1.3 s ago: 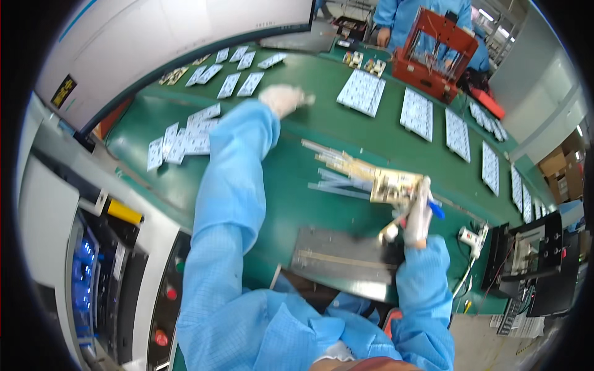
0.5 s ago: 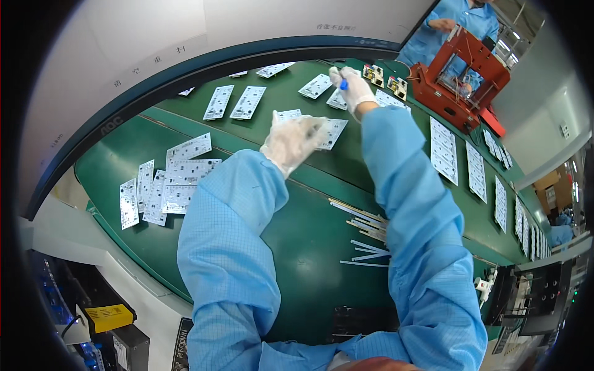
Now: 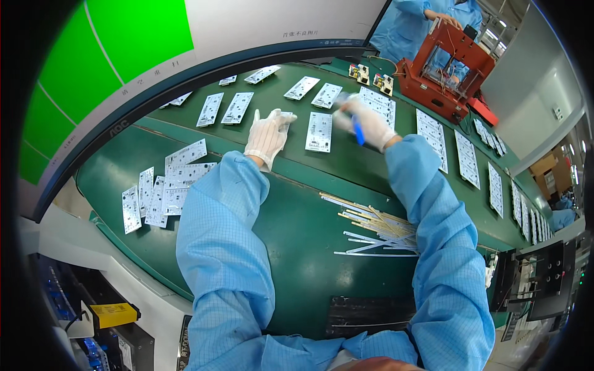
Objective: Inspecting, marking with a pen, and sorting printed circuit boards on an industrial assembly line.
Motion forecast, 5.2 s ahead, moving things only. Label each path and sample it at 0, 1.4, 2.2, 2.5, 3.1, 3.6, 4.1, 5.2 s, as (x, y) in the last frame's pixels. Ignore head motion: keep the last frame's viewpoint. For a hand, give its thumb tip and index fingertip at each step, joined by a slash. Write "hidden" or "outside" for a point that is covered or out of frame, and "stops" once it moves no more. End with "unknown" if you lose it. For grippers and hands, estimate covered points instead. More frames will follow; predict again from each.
blue marker pen: (358, 131) (458, 177) (425, 229) (456, 236) (505, 243) (415, 277) (273, 325) (110, 362)
four-board circuit panel: hidden (95, 362) (95, 362) (95, 362) (95, 362) (95, 362) hidden outside
four-board circuit panel: (377, 108) (426, 131) (438, 177) (477, 173) (526, 149) (317, 261) (150, 301) (96, 366)
small circuit board: (284, 121) (262, 124) stops
thin circuit board edge strip: (368, 312) (368, 312) (368, 283) (374, 243) hidden hidden hidden hidden
left hand: (283, 124)/(290, 119) (391, 324)/(395, 302) (365, 281)/(350, 280) (351, 244)/(335, 244) (367, 307)/(368, 275) (117, 361)/(99, 353) unknown
right hand: (341, 125)/(342, 114) (450, 162)/(451, 148) (433, 205)/(422, 197) (462, 205)/(459, 199) (505, 219)/(502, 194) (393, 274)/(376, 248) (231, 314)/(210, 303) (98, 366)/(97, 355)

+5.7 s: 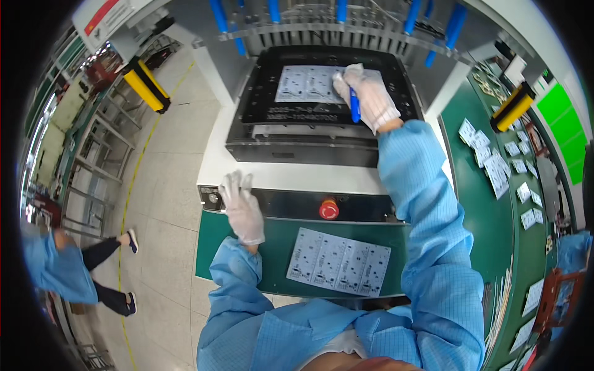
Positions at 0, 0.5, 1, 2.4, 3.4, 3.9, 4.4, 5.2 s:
blue marker pen: (355, 105) (411, 243) (390, 255) outside outside outside outside outside
four-board circuit panel: (339, 262) (339, 262) (332, 255) (510, 334) (493, 334) (483, 327) (474, 330) (474, 329)
four-board circuit panel: (327, 85) (335, 95) (335, 95) hidden hidden hidden hidden hidden
left hand: (248, 193)/(247, 176) (235, 205)/(233, 190) (377, 294)/(373, 286) (513, 305)/(508, 310) (509, 300)/(507, 302) (504, 287)/(500, 293) (508, 284)/(498, 306) (492, 289)/(509, 282)
right hand: (337, 79)/(349, 85) (417, 221)/(417, 219) (366, 251)/(367, 227) outside outside outside (460, 367)/(481, 366) (470, 367)/(488, 364)

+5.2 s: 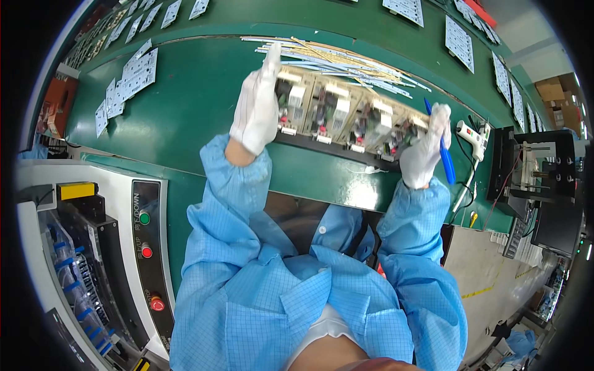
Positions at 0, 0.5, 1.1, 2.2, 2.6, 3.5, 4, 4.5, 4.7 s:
blue marker pen: (442, 148) (433, 148) (444, 179) (376, 114) (445, 144) (378, 155) (427, 106) (438, 104) (396, 75)
four-board circuit panel: (348, 114) (338, 151) (344, 160) (224, 66) (366, 50) (334, 138) hidden hidden hidden
small circuit board: hidden hidden hidden hidden hidden hidden (213, 53) outside outside
small circuit board: hidden hidden hidden hidden hidden hidden (217, 24) outside outside
small circuit board: hidden hidden hidden hidden hidden hidden (375, 101) (395, 95) (363, 68)
small circuit board: hidden hidden hidden hidden hidden hidden (404, 124) (419, 125) (384, 93)
thin circuit board edge strip: hidden hidden hidden hidden hidden hidden (327, 107) (327, 107) (306, 77)
left hand: (279, 84)/(278, 50) (264, 151)/(271, 125) (267, 142)/(261, 120) (230, 136)/(211, 123) (213, 146)/(226, 106) (317, 156)/(290, 144) (183, 31)/(180, 16) (245, 6)/outside (266, 1)/outside
right hand: (422, 127)/(435, 99) (432, 126)/(412, 103) (457, 160)/(425, 133) (350, 92)/(380, 65) (423, 95)/(408, 87) (355, 122)/(376, 111) (397, 79)/(406, 73) (413, 89)/(425, 83) (380, 60)/(385, 51)

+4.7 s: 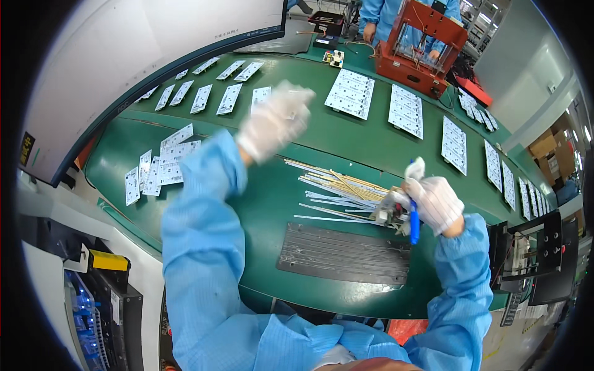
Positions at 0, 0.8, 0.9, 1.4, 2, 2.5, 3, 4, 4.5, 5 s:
blue marker pen: (414, 211) (279, 67) (306, 54) (361, 128) (367, 118) (386, 216) (155, 313) (83, 307) (100, 319) (188, 310)
four-board circuit panel: hidden hidden hidden (90, 331) (90, 331) (91, 318) outside (215, 364) stops
four-board circuit panel: (350, 94) (350, 94) (350, 94) (332, 122) (341, 94) (307, 164) (107, 316) (93, 332) (93, 331) (96, 335)
small circuit board: (289, 104) (269, 107) stops
small circuit board: (390, 209) (273, 68) (271, 68) (271, 68) (271, 68) (271, 68) hidden hidden hidden hidden
small circuit board: (402, 224) (301, 85) (293, 76) (293, 76) (293, 76) (293, 76) hidden hidden hidden hidden
left hand: (313, 129)/(314, 106) (343, 221)/(346, 205) (345, 217)/(350, 202) (330, 217)/(343, 196) (149, 366)/(134, 359) (98, 324)/(86, 314) outside outside outside outside
right hand: (402, 198)/(408, 190) (278, 61)/(291, 65) (298, 47)/(311, 51) (350, 130)/(353, 106) (358, 111)/(360, 105) (360, 192)/(346, 188) (142, 312)/(117, 297) (74, 312)/(73, 300) (88, 324)/(84, 313) (163, 303)/(157, 289)

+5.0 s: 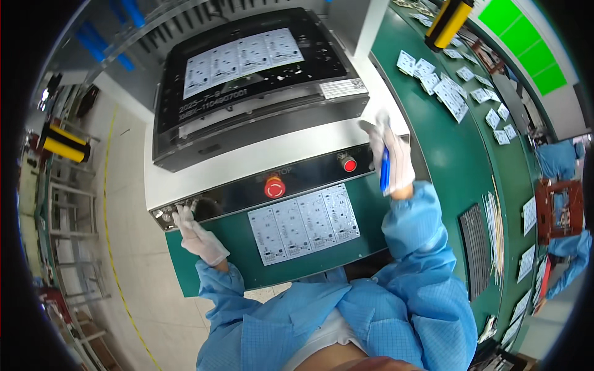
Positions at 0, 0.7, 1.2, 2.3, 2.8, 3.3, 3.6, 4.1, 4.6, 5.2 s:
blue marker pen: (384, 169) (299, 259) (454, 246) (489, 297) (494, 303) (500, 326) (500, 299) (494, 293) (494, 295) (466, 295)
four-board circuit panel: (303, 224) (303, 221) (412, 199) (503, 250) (501, 249) (493, 249) (485, 256) (477, 245) (508, 218) (501, 144)
left hand: (187, 220)/(185, 208) (180, 222)/(160, 224) (339, 230)/(337, 194) (511, 200)/(511, 214) (510, 203)/(509, 213) (507, 194)/(504, 210) (500, 205)/(493, 207) (495, 200)/(493, 194) (493, 178)/(496, 188) (480, 122)/(480, 126)
right hand: (375, 142)/(377, 128) (290, 242)/(286, 226) (462, 217)/(443, 189) (494, 284)/(494, 287) (501, 288)/(501, 290) (514, 313)/(511, 308) (510, 287)/(507, 277) (488, 275)/(502, 266) (505, 272)/(493, 269) (481, 259)/(475, 261)

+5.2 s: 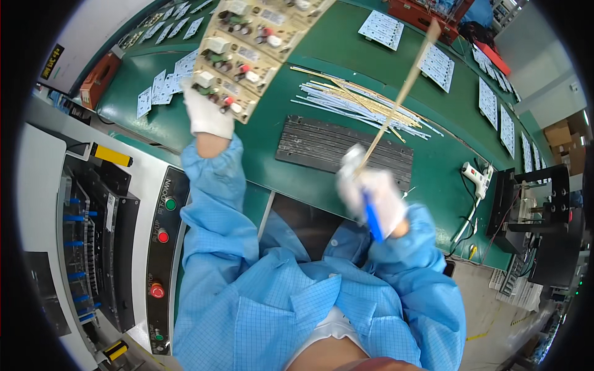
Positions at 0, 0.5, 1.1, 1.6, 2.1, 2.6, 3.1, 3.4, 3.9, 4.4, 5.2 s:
blue marker pen: (371, 215) (388, 156) (399, 178) (397, 192) (388, 106) (462, 105) (321, 12) (347, 3) (387, 42) (380, 52) (502, 86)
four-board circuit panel: (255, 42) (338, 65) (356, 138) (361, 160) hidden hidden hidden hidden hidden hidden hidden
four-board circuit panel: (381, 30) (381, 30) (381, 30) (381, 30) (381, 30) (381, 30) (381, 30) (381, 30) (362, 40) (358, 32) (452, 14)
small circuit board: hidden hidden hidden hidden (304, 151) (289, 69) (282, 24) (279, 24) stops
small circuit board: hidden hidden hidden hidden (333, 167) (300, 21) (308, 33) (306, 31) (298, 29) stops
small circuit board: hidden hidden hidden hidden (363, 123) (412, 87) (315, 1) (303, 1) stops
small circuit board: hidden hidden hidden hidden (391, 140) (425, 121) (353, 34) (321, 7) stops
thin circuit board edge strip: hidden hidden hidden hidden (340, 156) (340, 156) (340, 156) (340, 156) (340, 156) (340, 156) (380, 149)
left hand: (193, 74)/(212, 68) (281, 110)/(300, 97) (336, 136)/(330, 122) (336, 163)/(322, 156) (328, 184)/(307, 165) (305, 38)/(296, 27) (315, 53)/(312, 34) (310, 48)/(310, 33) (294, 25)/(295, 18) (380, 161)/(376, 132) (395, 153)/(390, 146)
right hand: (341, 168)/(347, 170) (386, 116)/(386, 102) (376, 151)/(384, 140) (379, 158)/(391, 149) (378, 95)/(380, 92) (441, 75)/(436, 78) (323, 4)/outside (338, 1)/(350, 5) (372, 42)/(379, 29) (374, 46)/(376, 38) (485, 50)/(473, 50)

